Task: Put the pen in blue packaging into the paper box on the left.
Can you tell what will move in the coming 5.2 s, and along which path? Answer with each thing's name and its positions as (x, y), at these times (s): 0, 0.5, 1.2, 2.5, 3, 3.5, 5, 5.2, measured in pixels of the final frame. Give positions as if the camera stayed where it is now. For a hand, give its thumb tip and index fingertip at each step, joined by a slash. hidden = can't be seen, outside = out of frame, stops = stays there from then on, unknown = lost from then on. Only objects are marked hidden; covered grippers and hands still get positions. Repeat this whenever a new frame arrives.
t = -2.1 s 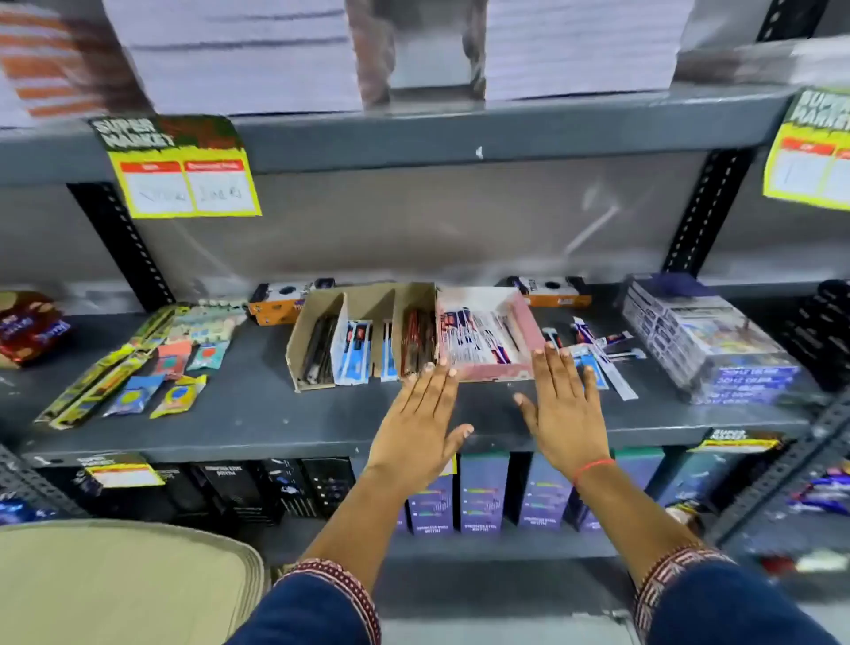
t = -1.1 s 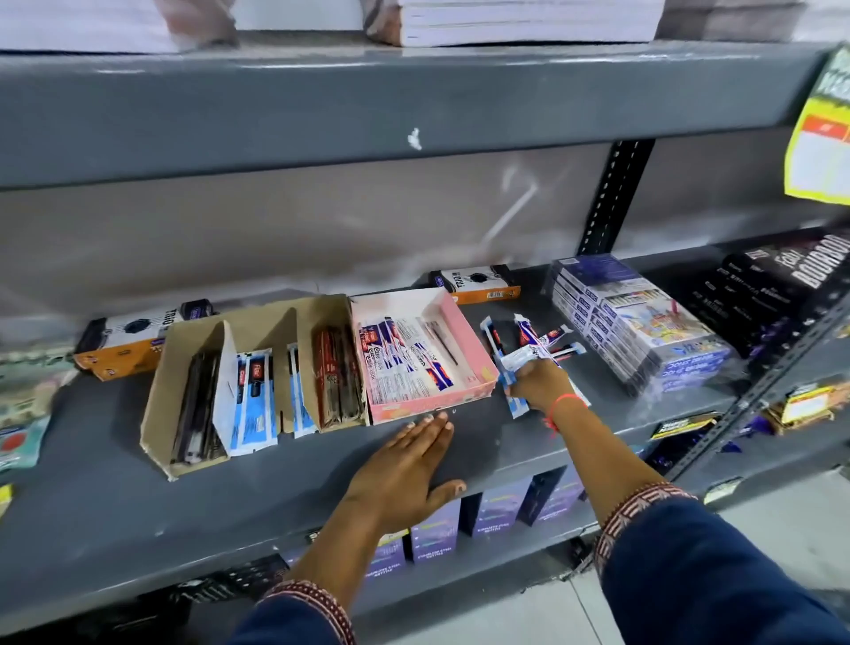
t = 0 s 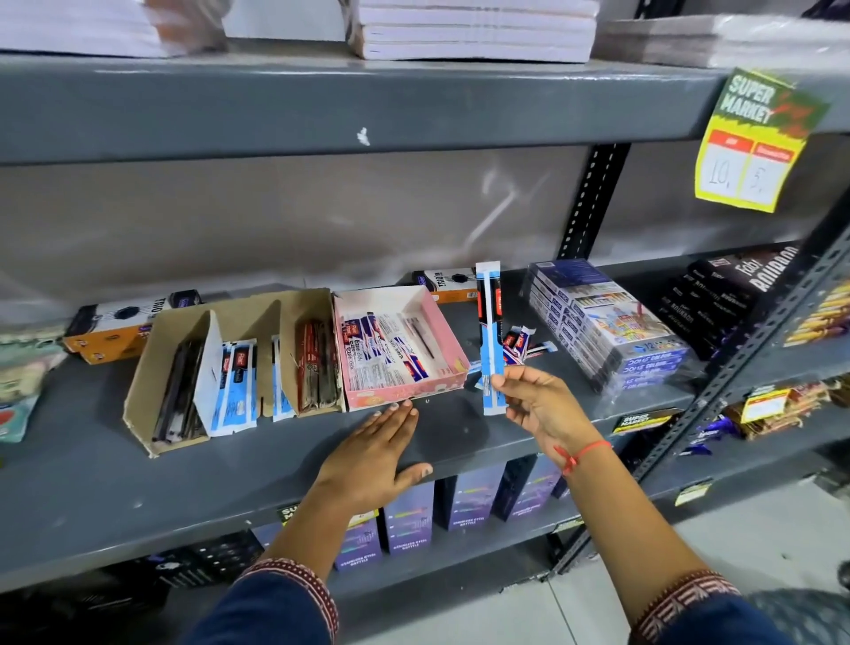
pen in blue packaging: (490, 338) (283, 369) (243, 386) stops
pen in blue packaging: (504, 356) (504, 356) (504, 356) (503, 347) (469, 344) (464, 310) (267, 364) (270, 363)
left hand: (428, 462)/(415, 401) (283, 475)/(261, 425) (230, 480)/(220, 438) (381, 448)/(371, 404) (382, 449)/(371, 404) (382, 448)/(370, 403) (224, 488)/(224, 470) (225, 488)/(223, 469)
right hand: (487, 382)/(495, 378) (303, 407)/(295, 378) (238, 373)/(244, 373) (489, 374)/(500, 365) (482, 375)/(488, 375) (463, 360)/(466, 349) (242, 390)/(239, 388) (253, 388)/(251, 391)

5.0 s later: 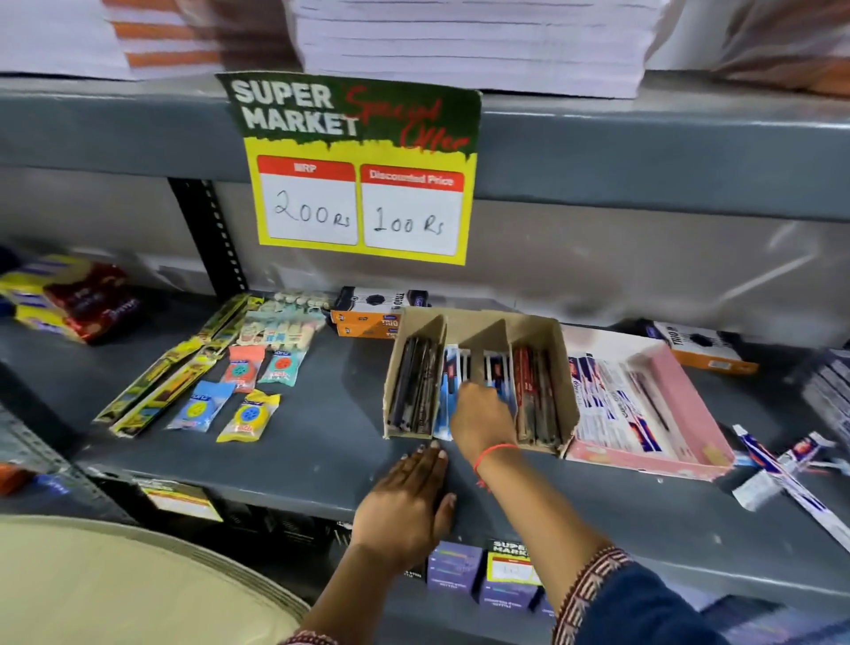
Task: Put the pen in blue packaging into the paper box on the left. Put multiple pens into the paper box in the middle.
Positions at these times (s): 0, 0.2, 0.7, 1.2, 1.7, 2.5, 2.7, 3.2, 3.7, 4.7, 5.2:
pen in blue packaging: (804, 464) (804, 464) (804, 464) (804, 464) (804, 464) (800, 427) (799, 418) (797, 396) (727, 496) (642, 418) (629, 449)
pen in white packaging: (784, 471) (784, 471) (784, 471) (784, 471) (769, 477) (771, 479) (818, 527) stops
left hand: (449, 496)/(440, 474) (450, 496)/(439, 473) (456, 479)/(435, 476) (585, 510)/(574, 458) (615, 514)/(606, 460) (622, 519)/(612, 464) (617, 550)/(604, 500) (616, 518)/(606, 465) (590, 512)/(584, 464) (536, 498)/(529, 451) (538, 500)/(529, 450)
right hand: (475, 404)/(465, 399) (481, 404)/(472, 404) (514, 395)/(505, 383) (812, 500)/(818, 481) (829, 478)/(816, 474) (744, 446)/(736, 439) (756, 410)/(734, 385) (830, 399)/outside (749, 468)/(775, 475) (668, 457)/(697, 467) (670, 463)/(687, 459)

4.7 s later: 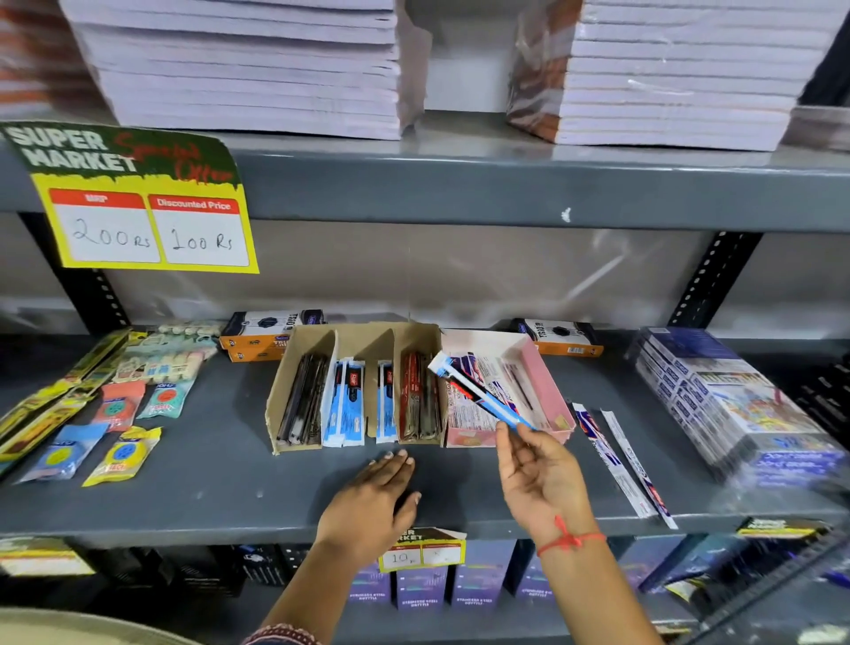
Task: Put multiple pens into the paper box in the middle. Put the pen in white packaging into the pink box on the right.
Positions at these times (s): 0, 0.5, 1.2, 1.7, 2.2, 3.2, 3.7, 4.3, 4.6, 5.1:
pen in blue packaging: (483, 396) (479, 425) (496, 407) (428, 400) (366, 400) (370, 389) (367, 388) hidden hidden hidden
pen in white packaging: (612, 460) (612, 460) (612, 460) (612, 460) (612, 460) (612, 460) (612, 460) (612, 460) (627, 442) (641, 395)
left hand: (417, 485)/(413, 444) (418, 487)/(412, 444) (418, 486)/(406, 440) (387, 485)/(381, 443) (353, 484)/(354, 446) (350, 493)/(354, 483) (351, 497)/(354, 483) (466, 498)/(459, 455) (494, 503)/(487, 455) (497, 503)/(489, 454)
right hand: (509, 427)/(518, 428) (510, 432)/(521, 426) (474, 461)/(487, 443) (426, 457)/(433, 441) (372, 439)/(358, 423) (332, 422)/(354, 389) (337, 419)/(363, 388) (595, 425)/(596, 410) (624, 467)/(623, 459) (583, 434)/(606, 431)

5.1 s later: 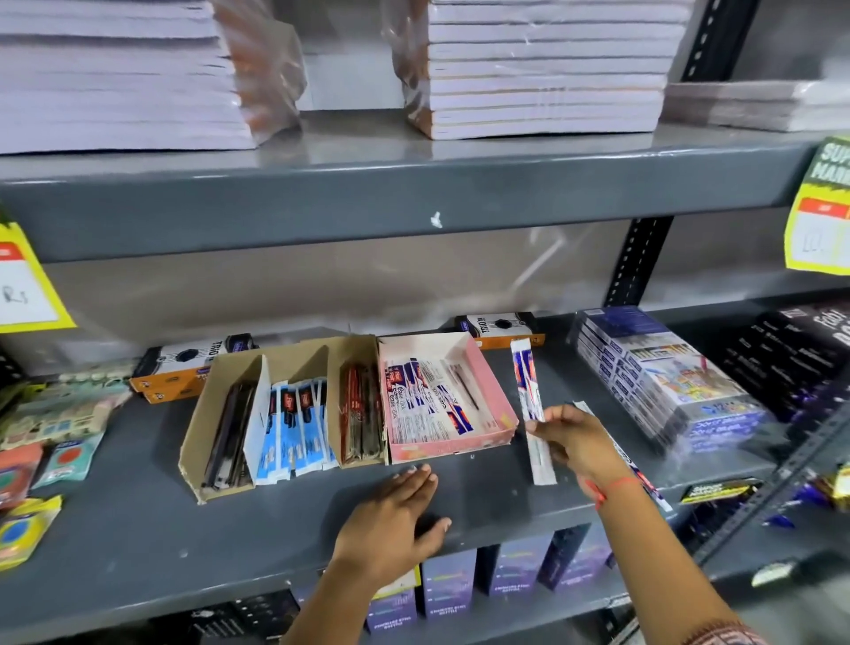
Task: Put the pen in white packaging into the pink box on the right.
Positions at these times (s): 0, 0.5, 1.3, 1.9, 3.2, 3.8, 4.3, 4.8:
pen in white packaging: (533, 411) (492, 394) (417, 401) hidden hidden hidden hidden hidden
pen in white packaging: (630, 464) (630, 464) (630, 464) (608, 459) (452, 384) (419, 394) hidden hidden
left hand: (446, 516)/(435, 463) (444, 515)/(434, 465) (444, 518)/(434, 469) (443, 514)/(435, 466) (444, 513)/(433, 463) (452, 543)/(440, 499) (446, 514)/(435, 462) (446, 513)/(434, 463)
right hand: (524, 430)/(545, 425) (483, 419)/(491, 410) (424, 394)/(426, 394) (599, 449)/(610, 439) (456, 406)/(462, 396) (426, 408)/(415, 406) (473, 393)/(472, 387) (475, 392)/(466, 385)

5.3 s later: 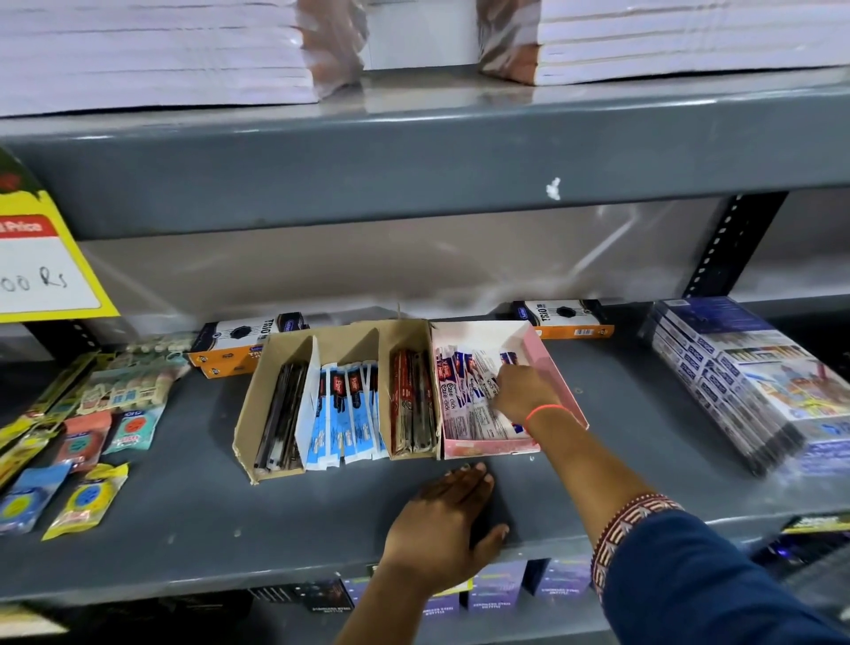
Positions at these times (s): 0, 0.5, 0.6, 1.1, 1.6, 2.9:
left hand: (503, 522)/(490, 464) (510, 547)/(496, 497) (514, 558)/(498, 510) (511, 557)/(496, 507) (509, 524)/(498, 470) (502, 533)/(491, 485)
right hand: (502, 393)/(503, 389) (508, 392)/(507, 398) (515, 386)/(516, 381) (511, 355)/(498, 352) (497, 402)/(506, 406) (470, 404)/(483, 359)

